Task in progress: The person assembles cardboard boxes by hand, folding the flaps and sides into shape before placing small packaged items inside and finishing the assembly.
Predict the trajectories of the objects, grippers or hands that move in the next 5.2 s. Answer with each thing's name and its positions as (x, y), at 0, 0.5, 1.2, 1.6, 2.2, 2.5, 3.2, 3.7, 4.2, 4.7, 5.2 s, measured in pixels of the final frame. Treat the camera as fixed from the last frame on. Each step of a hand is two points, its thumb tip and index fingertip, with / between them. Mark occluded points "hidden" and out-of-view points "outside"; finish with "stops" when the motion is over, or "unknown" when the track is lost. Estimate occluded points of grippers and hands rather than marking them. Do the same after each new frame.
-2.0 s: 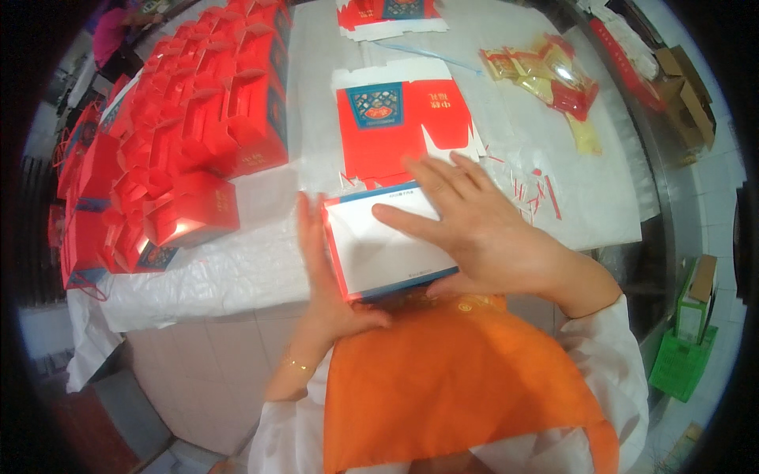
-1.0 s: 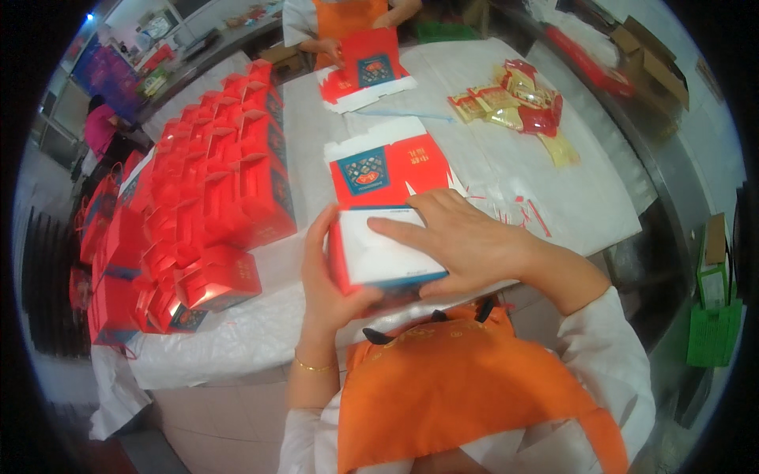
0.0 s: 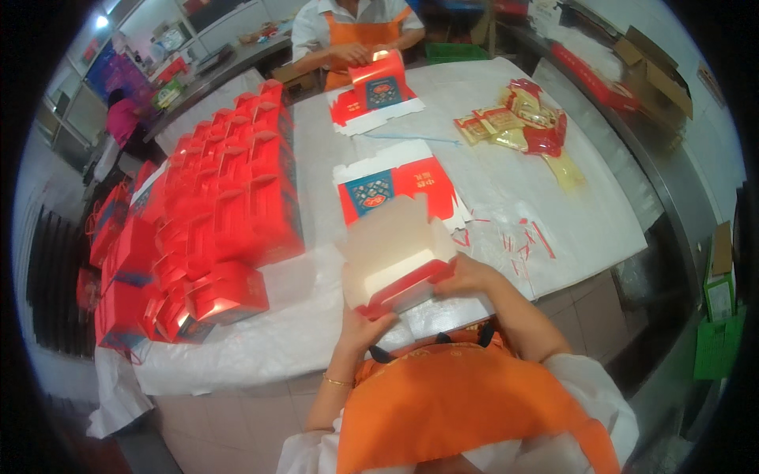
red cardboard gift box: (398, 261) (376, 279) (377, 292) (374, 293) (376, 293) (383, 285) (384, 261) (392, 268) (396, 265) (394, 264) (401, 272)
red snack packet: (543, 140) (543, 140) (543, 140) (537, 139) (516, 141) (484, 154) (348, 265) (372, 270) (357, 278) hidden hidden
gold snack packet with red edges: (498, 121) (498, 121) (497, 123) (496, 152) (496, 152) (494, 154) (340, 246) (374, 261) (400, 271) hidden hidden
left hand: (390, 314)/(372, 282) (372, 325)/(329, 291) (376, 290)/(354, 272) (378, 284)/(358, 268) (377, 286)/(359, 273) (359, 306)/(349, 290) (386, 315)/(326, 245) (394, 310)/(353, 246) (393, 306)/(341, 241) (380, 288)/(330, 237) (377, 288)/(335, 245)
right hand: (436, 300)/(428, 238) (451, 283)/(429, 244) (493, 136)/(487, 122) (536, 142)/(555, 135) (518, 133)/(512, 133) (480, 158)/(490, 135) (405, 259)/(348, 211) (374, 265)/(386, 239) (462, 310)/(471, 214) (420, 278)/(442, 190) (434, 275)/(419, 239)

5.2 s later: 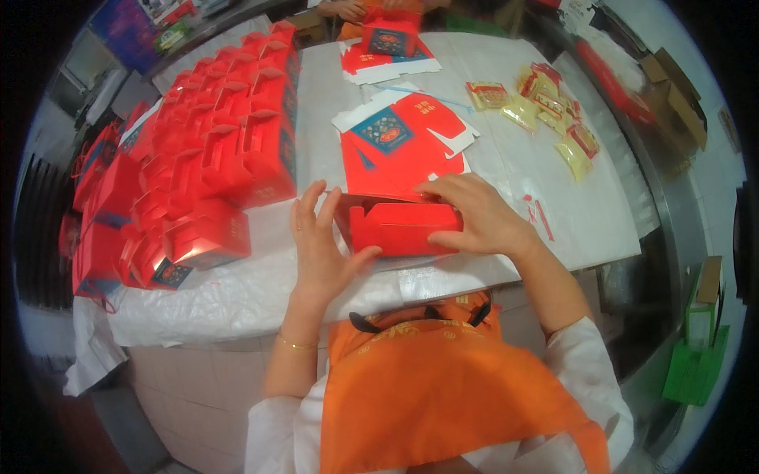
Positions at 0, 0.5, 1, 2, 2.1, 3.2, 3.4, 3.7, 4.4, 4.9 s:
left hand: (371, 243)/(334, 188) (370, 244)/(358, 211) (365, 240)/(354, 227) (380, 236)/(368, 219) (380, 236)/(368, 220) (380, 238)/(364, 215) (381, 231)/(365, 212) (378, 229)/(373, 212) (357, 224)/(366, 221) (351, 211)/(367, 182)
right hand: (436, 235)/(425, 195) (412, 238)/(409, 201) (413, 237)/(405, 210) (422, 235)/(424, 215) (424, 234)/(426, 215) (417, 234)/(418, 209) (418, 234)/(420, 212) (420, 220)/(416, 215) (416, 219)/(413, 218) (405, 241)/(404, 237)

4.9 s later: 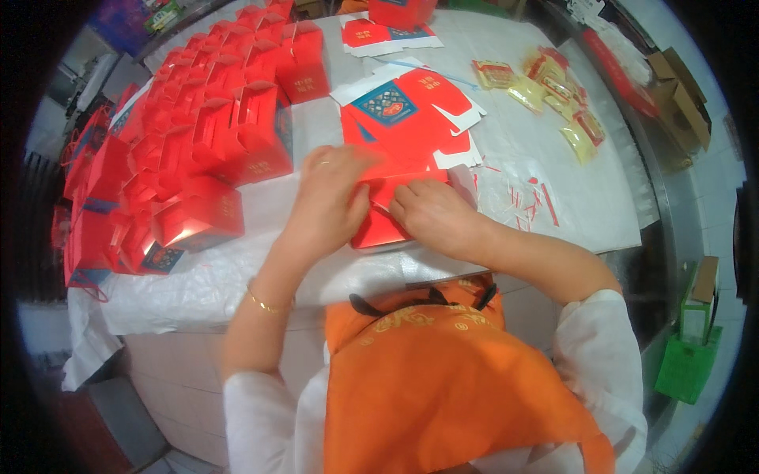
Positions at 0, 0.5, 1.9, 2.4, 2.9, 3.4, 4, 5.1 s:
left hand: (353, 187)/(372, 156) (367, 228)/(374, 209) (372, 272)/(378, 268) (370, 225)/(380, 217) (370, 208)/(377, 202) (364, 217)/(376, 207) (367, 215)/(369, 212) (374, 209)/(373, 196)
right hand: (409, 220)/(408, 215) (416, 230)/(415, 225) (432, 228)/(422, 217) (426, 193)/(420, 187) (427, 191)/(419, 185) (403, 204)/(420, 198) (414, 208)/(419, 193) (424, 203)/(422, 198)

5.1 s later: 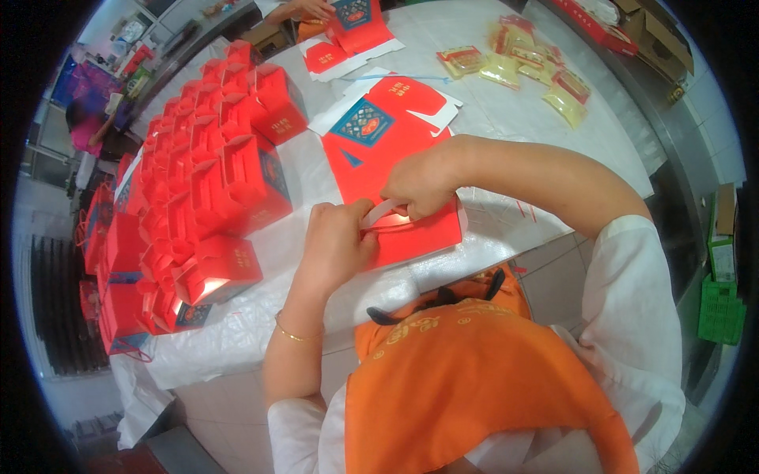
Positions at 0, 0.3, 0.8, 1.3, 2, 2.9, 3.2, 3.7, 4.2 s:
red cardboard gift box: (406, 231) (405, 230) (407, 230) (406, 231) (402, 230) (393, 231) (388, 236) stops
left hand: (368, 234)/(365, 221) (368, 232)/(361, 223) (382, 230)/(370, 221) (380, 235)/(370, 225) (372, 231)/(366, 228) (356, 232)/(349, 213) (344, 257)/(337, 246) (336, 243)/(330, 240) (335, 241)/(327, 237)
right hand: (416, 216)/(414, 210) (414, 213)/(410, 207) (436, 210)/(418, 203) (437, 210)/(419, 205) (431, 221)/(427, 211) (376, 235)/(380, 224) (366, 246)/(371, 236) (354, 243)/(356, 239) (351, 242)/(357, 238)

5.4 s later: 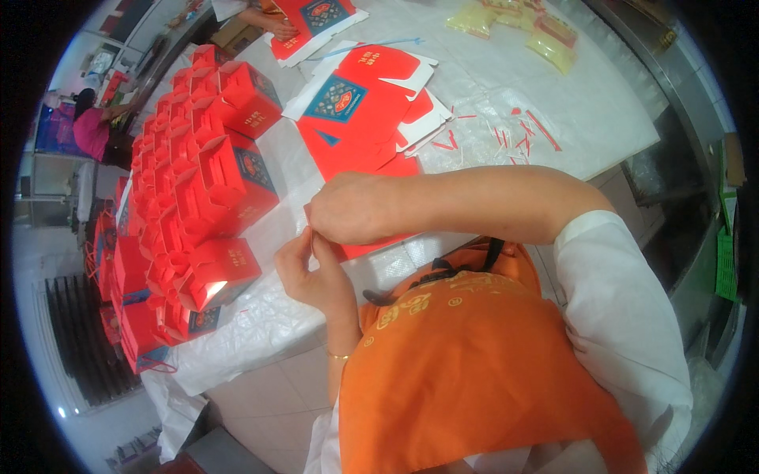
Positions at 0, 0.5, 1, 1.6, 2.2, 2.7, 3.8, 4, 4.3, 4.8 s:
red cardboard gift box: (368, 222) (367, 224) (372, 218) (367, 220) (375, 219) (378, 219) (394, 208) stops
left hand: (315, 235)/(309, 231) (317, 238)/(310, 234) (321, 243)/(314, 234) (338, 234)/(318, 222) (324, 235)/(318, 224) (322, 239)/(318, 236) (331, 216)/(325, 202) (331, 218)/(324, 201) (330, 217)/(321, 201) (351, 222)/(335, 198)
right hand: (334, 230)/(337, 224) (332, 230)/(338, 224) (332, 229)/(346, 223) (340, 223)/(352, 211) (327, 225)/(342, 216) (339, 231)/(345, 222) (344, 210)/(350, 203) (344, 210)/(349, 201) (343, 211)/(353, 202) (362, 210)/(354, 201)

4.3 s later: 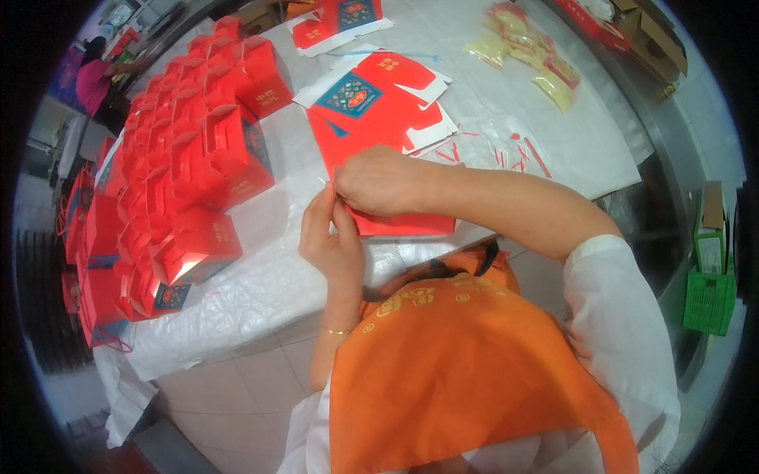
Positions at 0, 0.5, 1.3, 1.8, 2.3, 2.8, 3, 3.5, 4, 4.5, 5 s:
left hand: (336, 200)/(330, 183) (356, 208)/(347, 181) (340, 201)/(341, 180) (337, 198)/(337, 188) (339, 202)/(334, 196) (339, 208)/(334, 198) (346, 209)/(337, 187) (341, 206)/(343, 197) (343, 208)/(344, 196) (350, 214)/(347, 206) (334, 194)/(331, 190)
right hand: (349, 197)/(359, 191) (368, 199)/(360, 190) (370, 201)/(374, 198) (366, 205)/(366, 199) (360, 198)/(372, 195) (358, 202)/(368, 199) (359, 201)/(363, 198) (364, 208)/(363, 211) (392, 201)/(393, 199) (389, 201)/(386, 197) (386, 189)/(396, 186)

